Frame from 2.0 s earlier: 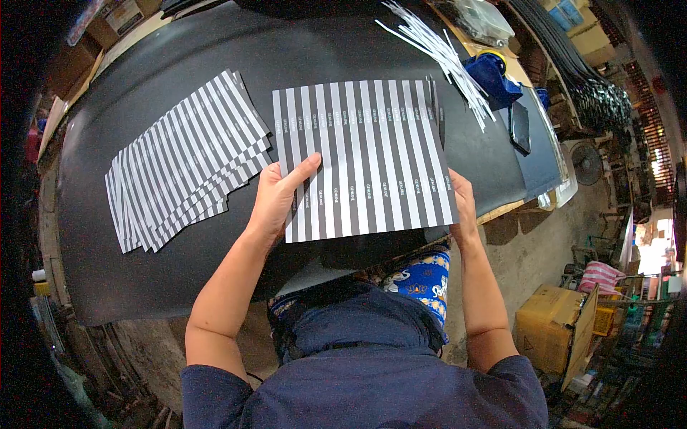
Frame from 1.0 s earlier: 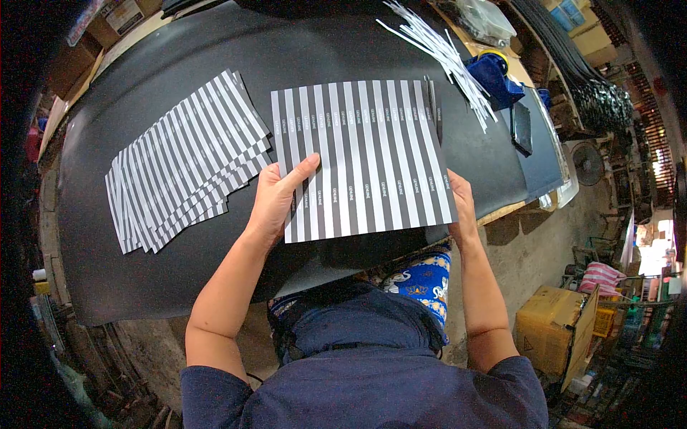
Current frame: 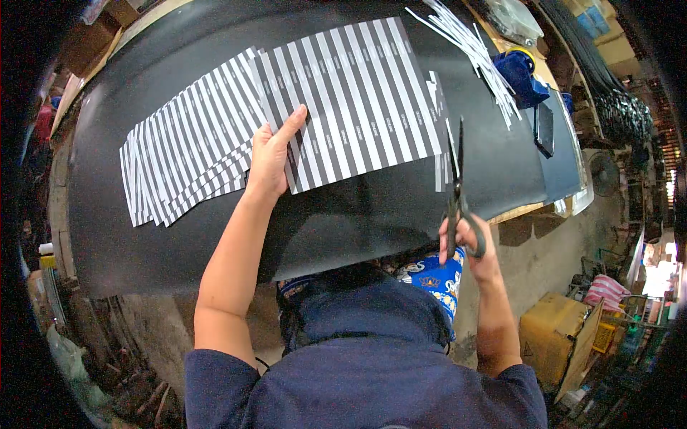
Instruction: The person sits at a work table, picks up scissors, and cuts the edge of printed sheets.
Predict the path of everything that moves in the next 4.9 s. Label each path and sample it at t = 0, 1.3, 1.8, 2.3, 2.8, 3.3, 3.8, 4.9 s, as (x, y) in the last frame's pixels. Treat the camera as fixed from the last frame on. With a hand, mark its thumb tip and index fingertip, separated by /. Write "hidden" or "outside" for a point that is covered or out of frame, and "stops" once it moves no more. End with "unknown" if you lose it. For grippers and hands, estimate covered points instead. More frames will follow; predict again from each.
black-and-white striped printed sheet: (350, 104) (360, 113) (360, 114) (360, 113) (359, 114) (373, 130) stops
large black scissors: (457, 191) (444, 206) (444, 206) (443, 204) (442, 204) (453, 190) stops
left hand: (302, 111)/(305, 111) (313, 117)/(319, 118) (315, 119)/(319, 119) (313, 118)/(319, 118) (314, 117)/(318, 118) (332, 129)/(334, 129) stops
right hand: (460, 222)/(446, 231) (438, 240)/(436, 242) (437, 239)/(437, 246) (436, 238)/(438, 248) (435, 238)/(436, 247) (443, 222)/(439, 230) (441, 217)/(439, 228) (439, 218)/(438, 227)

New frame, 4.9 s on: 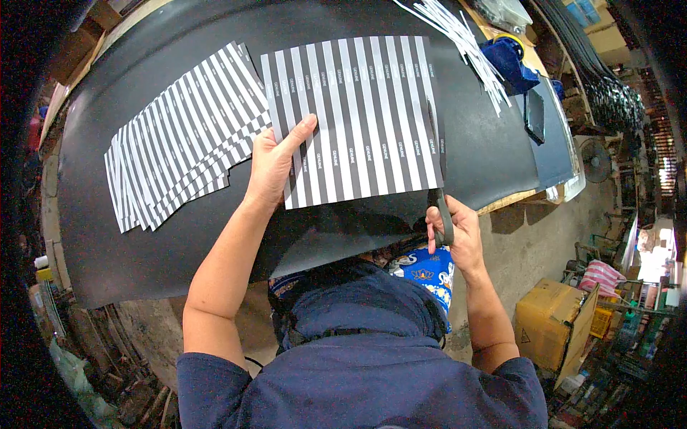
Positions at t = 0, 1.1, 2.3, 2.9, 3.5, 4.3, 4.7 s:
black-and-white striped printed sheet: (353, 119) (364, 128) (368, 133) (367, 133) (367, 134) (365, 132) (370, 137)
large black scissors: (439, 175) (447, 166) (450, 157) (449, 157) (448, 158) (446, 155) (450, 138)
left hand: (309, 119)/(313, 121) (320, 127)/(325, 131) (326, 130)/(330, 135) (326, 131)/(330, 134) (325, 131)/(329, 135) (324, 131)/(329, 134) (328, 135)/(333, 137)
right hand: (428, 208)/(428, 218) (440, 200)/(428, 200) (442, 186)/(431, 194) (441, 185)/(431, 196) (441, 186)/(429, 194) (438, 183)/(430, 194) (442, 172)/(429, 171)

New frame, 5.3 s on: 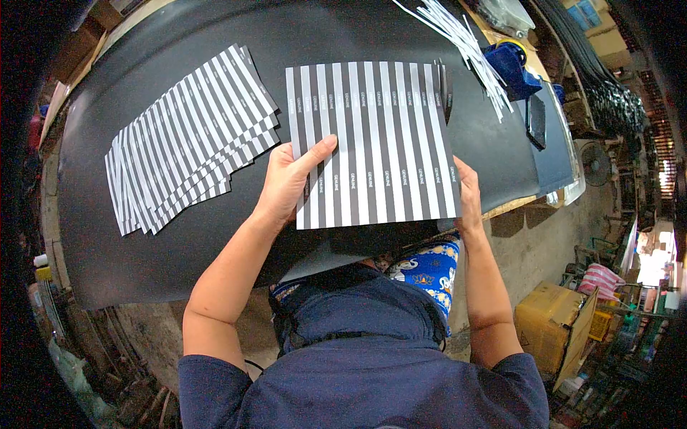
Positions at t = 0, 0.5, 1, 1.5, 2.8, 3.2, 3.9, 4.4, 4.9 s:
black-and-white striped printed sheet: (371, 143) (371, 143) (370, 142) (369, 140) (324, 100) (335, 105) stops
large black scissors: (451, 137) (449, 137) (448, 138) (446, 136) (439, 182) (426, 199) (421, 196) stops
left hand: (328, 141)/(334, 148) (331, 143)/(335, 148) (329, 141)/(334, 145) (330, 139)/(334, 144) (285, 111)/(288, 112) (291, 114)/(295, 112) stops
right hand: (444, 166)/(429, 159) (443, 168)/(429, 161) (442, 167)/(428, 163) (440, 165)/(426, 162) (440, 216)/(430, 224) (424, 237)/(419, 239) (421, 233)/(414, 235) stops

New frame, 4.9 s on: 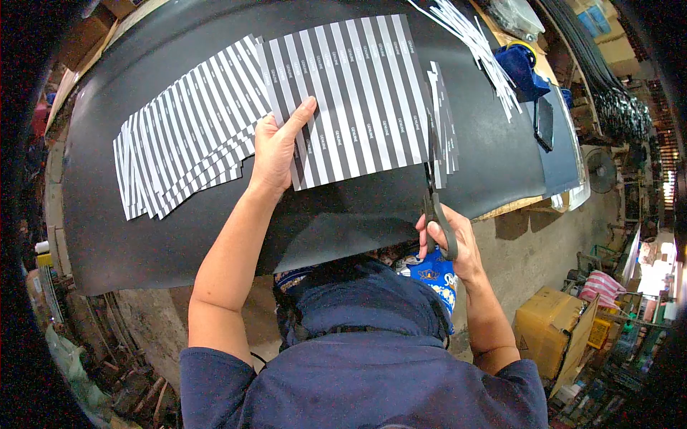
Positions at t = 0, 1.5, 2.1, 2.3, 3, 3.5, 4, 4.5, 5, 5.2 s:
black-and-white striped printed sheet: (349, 98) (345, 100) (360, 109) (361, 110) (360, 111) (359, 111) (358, 111) (372, 121) stops
large black scissors: (432, 187) (432, 187) (439, 171) (439, 164) (437, 164) (437, 165) (436, 165) (445, 153) (444, 142) (444, 142)
left hand: (309, 103)/(315, 103) (309, 103)/(313, 104) (324, 110)/(327, 112) stops
right hand: (428, 224)/(423, 228) (427, 222)/(429, 232) (429, 204)/(429, 214) (429, 198)/(427, 204) (429, 195)/(425, 202) (428, 196)/(424, 201) (427, 195)/(424, 203) (433, 187)/(426, 191) (437, 175)/(426, 178) (438, 174)/(426, 177)

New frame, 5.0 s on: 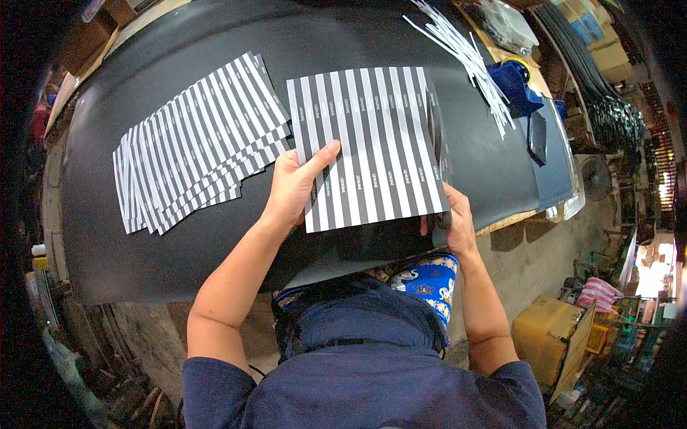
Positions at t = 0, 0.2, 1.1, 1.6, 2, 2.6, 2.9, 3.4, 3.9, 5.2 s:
right hand: (431, 196)/(420, 198) (431, 195)/(420, 198) (431, 192)/(420, 199) (430, 193)/(420, 200) (429, 192)/(420, 200) (430, 188)/(419, 190) (435, 178)/(423, 179) (435, 177)/(422, 176) (434, 178)/(421, 174) (438, 171)/(427, 180)

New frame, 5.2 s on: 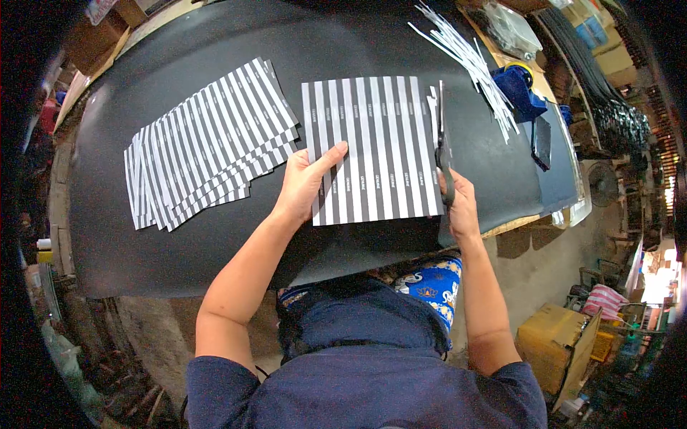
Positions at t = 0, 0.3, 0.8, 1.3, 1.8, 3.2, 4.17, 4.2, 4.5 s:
black-and-white striped printed sheet: (370, 149) (359, 108) (388, 109) (391, 112) (390, 114) (388, 114) (386, 111) (386, 110) (391, 114)
large black scissors: (442, 154) (460, 181) (447, 210) (448, 208) (449, 207) (449, 206) (448, 204) (448, 205) (450, 197)
left hand: (340, 147)/(345, 151) (328, 106)/(328, 107) (361, 105)/(361, 106) (365, 109)/(367, 110) stops
right hand: (441, 173)/(430, 183) (463, 205)/(444, 219) (439, 243)/(436, 246) (441, 239)/(435, 242) (441, 236)/(435, 241) (441, 236)/(440, 244) (442, 234)/(442, 245) (442, 233)/(441, 245) (443, 228)/(441, 240)

